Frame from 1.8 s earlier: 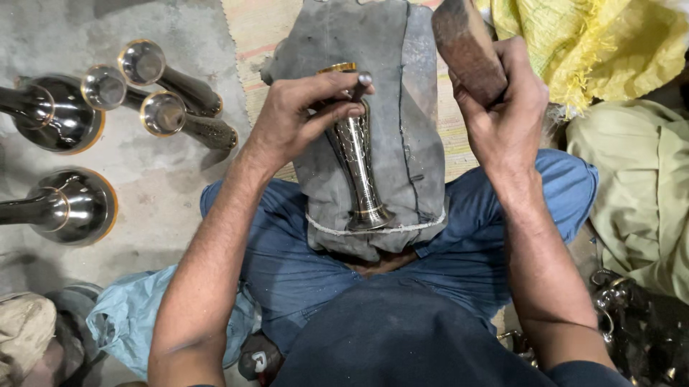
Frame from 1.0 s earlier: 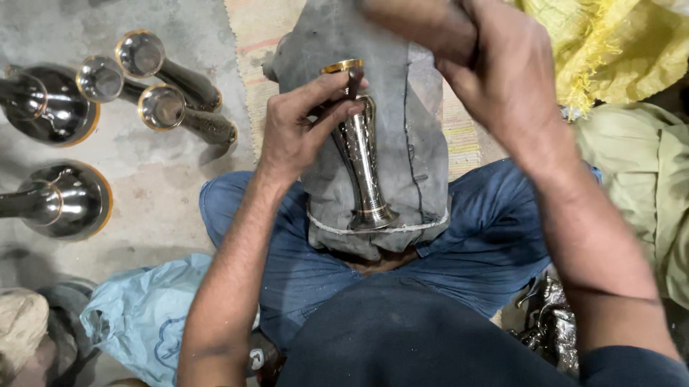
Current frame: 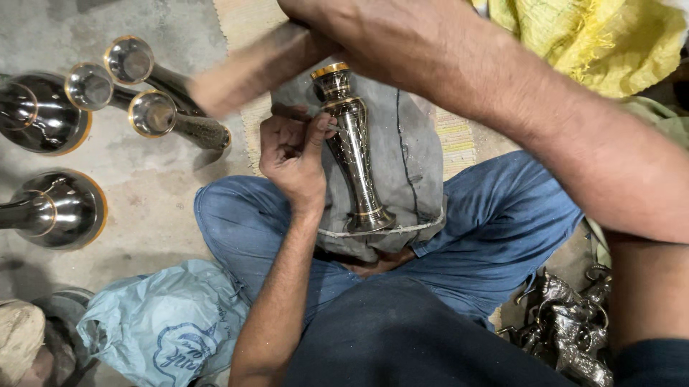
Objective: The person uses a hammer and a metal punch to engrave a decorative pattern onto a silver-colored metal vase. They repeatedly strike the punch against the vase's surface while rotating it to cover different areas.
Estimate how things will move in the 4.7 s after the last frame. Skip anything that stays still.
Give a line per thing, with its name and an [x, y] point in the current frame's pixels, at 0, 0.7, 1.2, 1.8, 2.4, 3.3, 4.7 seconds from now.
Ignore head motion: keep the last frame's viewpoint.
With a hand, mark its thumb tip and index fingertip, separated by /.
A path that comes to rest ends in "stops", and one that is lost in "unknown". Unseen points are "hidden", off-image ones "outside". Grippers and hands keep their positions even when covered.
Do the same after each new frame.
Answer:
wooden block mallet: [291, 52] [370, 79] [365, 98] [440, 108] [441, 108] [458, 95] [454, 131]
thin metal punch: [301, 116] [266, 184] [353, 145] [352, 142] [350, 150] [383, 131] [402, 147]
left hand: [320, 118]/[301, 115] [276, 179]/[264, 172] [367, 159]/[352, 132] [364, 154]/[346, 137] [367, 156]/[353, 131] [389, 152]/[382, 120] [394, 165]/[404, 134]
right hand: [324, 20]/[322, 11] [350, 118]/[353, 57] [344, 128]/[362, 58] [447, 120]/[460, 90] [447, 127]/[460, 95] [450, 131]/[466, 111] [439, 137]/[459, 118]

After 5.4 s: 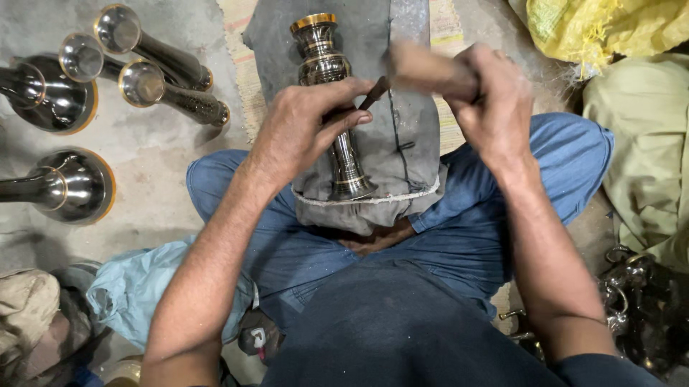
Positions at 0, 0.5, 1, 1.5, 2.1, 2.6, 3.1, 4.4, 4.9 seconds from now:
wooden block mallet: [447, 75] [428, 27] [357, 27] [391, 35] [418, 46] [421, 56] [443, 62] [446, 89] [416, 23]
thin metal punch: [372, 96] [341, 91] [308, 104] [320, 105] [327, 103] [342, 92] [369, 86] [370, 101] [327, 82]
left hand: [369, 123]/[371, 87] [346, 120]/[329, 87] [328, 112]/[308, 110] [338, 115]/[315, 98] [350, 112]/[333, 92] [350, 112]/[332, 81] [368, 113]/[362, 83] [363, 123]/[369, 88] [333, 108]/[324, 77]
right hand: [441, 79]/[456, 72] [432, 70]/[448, 39] [407, 28]/[392, 0] [422, 45]/[413, 6] [437, 55]/[433, 22] [441, 70]/[447, 31] [440, 80]/[457, 58] [451, 105]/[463, 82] [427, 66]/[427, 27]

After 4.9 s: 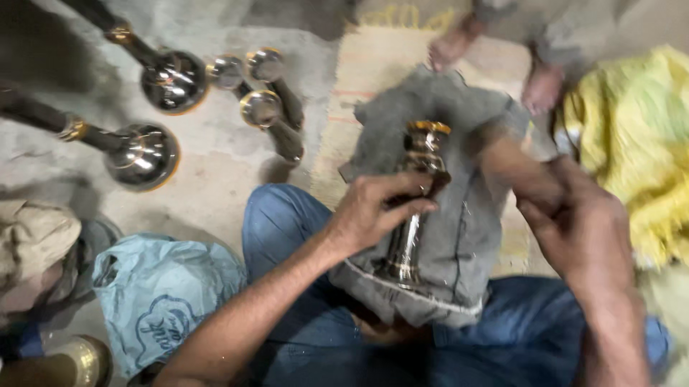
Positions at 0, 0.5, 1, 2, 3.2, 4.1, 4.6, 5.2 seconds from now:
wooden block mallet: [527, 174] [497, 158] [505, 165] [553, 189] [522, 201] [457, 144] [470, 148] [514, 177]
thin metal punch: [433, 187] [409, 199] [402, 189] [450, 195] [431, 199] [394, 190] [405, 183] [423, 190]
left hand: [430, 210]/[430, 181] [419, 212]/[410, 187] [413, 202]/[399, 180] [439, 219]/[444, 190] [426, 216]/[432, 192] [406, 198]/[396, 184] [415, 201]/[410, 194] [432, 211]/[429, 187]
right hand: [524, 210]/[536, 181] [511, 188]/[523, 158] [529, 180]/[532, 156] [530, 228]/[551, 203] [533, 219]/[558, 199] [479, 145]/[481, 125] [490, 149]/[491, 128] [528, 191]/[539, 157]

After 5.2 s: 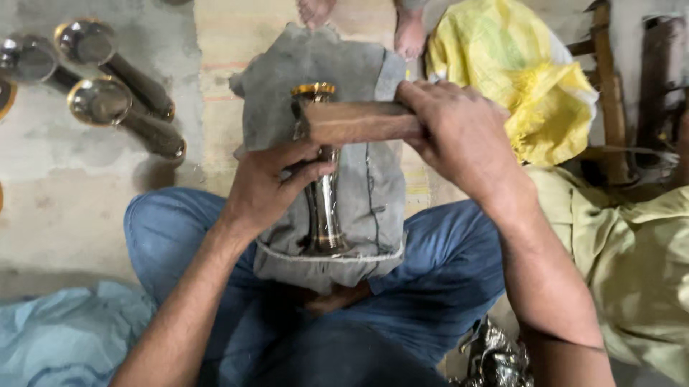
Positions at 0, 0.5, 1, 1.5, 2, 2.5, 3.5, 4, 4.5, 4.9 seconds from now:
wooden block mallet: [393, 121] [397, 113] [402, 130] [352, 87] [348, 102] [333, 102] [404, 132] [403, 127] [398, 121] [403, 110]
thin metal punch: [314, 154] [315, 155] [314, 176] [294, 158] [273, 166] [272, 156] [316, 147] [325, 148] [326, 152] [323, 158]
left hand: [328, 173]/[320, 149] [319, 173]/[323, 151] [317, 182]/[321, 166] [305, 168]/[295, 167] [296, 166]/[285, 159] [283, 158]/[276, 151] [325, 167]/[316, 137] [326, 169]/[321, 135] [323, 179]/[319, 145] [322, 182]/[318, 151]
right hand: [407, 132]/[408, 97] [403, 131]/[413, 101] [406, 136]/[411, 114] [370, 119]/[371, 80] [359, 108]/[332, 69] [307, 148]/[322, 80] [413, 144]/[420, 114] [410, 146]/[420, 118] [406, 150]/[419, 129] [406, 145]/[417, 124]

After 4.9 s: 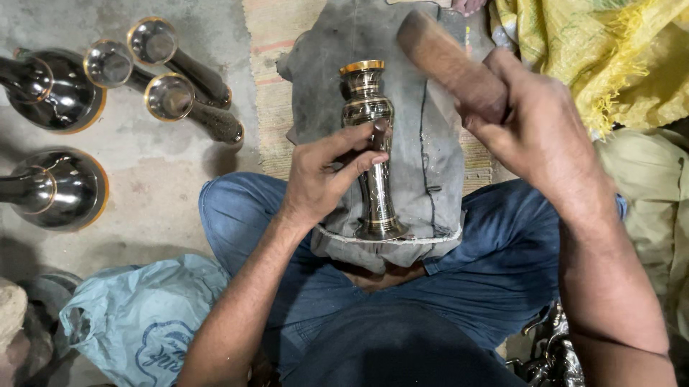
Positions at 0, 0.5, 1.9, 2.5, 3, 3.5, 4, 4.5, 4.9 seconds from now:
wooden block mallet: [468, 77] [454, 116] [434, 138] [436, 70] [447, 77] [456, 83] [472, 103] [474, 125] [478, 139]
thin metal punch: [378, 138] [369, 152] [319, 154] [356, 126] [345, 138] [353, 140] [385, 134] [395, 137] [406, 148]
left hand: [377, 162]/[372, 130] [377, 169]/[374, 149] [334, 155]/[317, 129] [371, 146]/[357, 119] [372, 147]/[351, 121] [379, 145]/[363, 130] [387, 155]/[381, 122] [398, 156]/[397, 119] [400, 168]/[411, 136]
right hand: [471, 118]/[485, 93] [465, 124]/[478, 105] [445, 162]/[456, 132] [443, 83]/[455, 45] [437, 79]/[459, 54] [461, 87]/[475, 60] [471, 120]/[490, 93] [477, 142]/[497, 118] [476, 149]/[496, 135]

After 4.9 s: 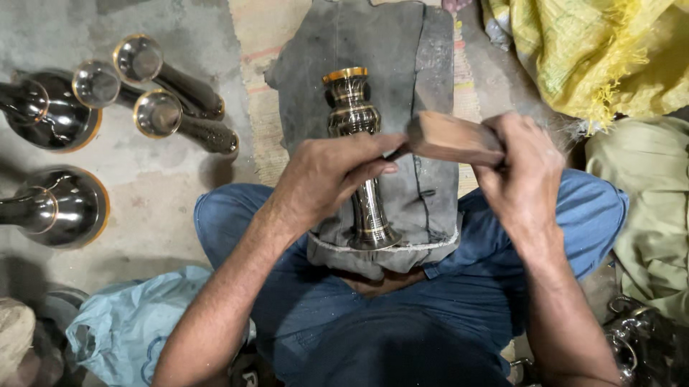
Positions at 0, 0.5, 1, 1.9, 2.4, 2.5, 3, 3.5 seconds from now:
wooden block mallet: [469, 141] [452, 115] [379, 80] [455, 121] [493, 133] [460, 140] [424, 90] [370, 77]
thin metal punch: [395, 155] [338, 148] [330, 157] [371, 153] [392, 158] [386, 164] [340, 150] [331, 155]
left hand: [390, 175]/[399, 142] [354, 162]/[341, 136] [346, 163]/[331, 153] [379, 176]/[371, 153] [381, 181]/[388, 148] [381, 182]/[386, 154] [349, 167]/[343, 143] [347, 168]/[332, 151]
right hand: [468, 151]/[487, 136] [452, 125]/[459, 97] [385, 63]/[384, 43] [460, 122]/[475, 106] [476, 145]/[490, 128] [474, 149]/[487, 130] [423, 92]/[432, 65] [383, 89]/[384, 62]

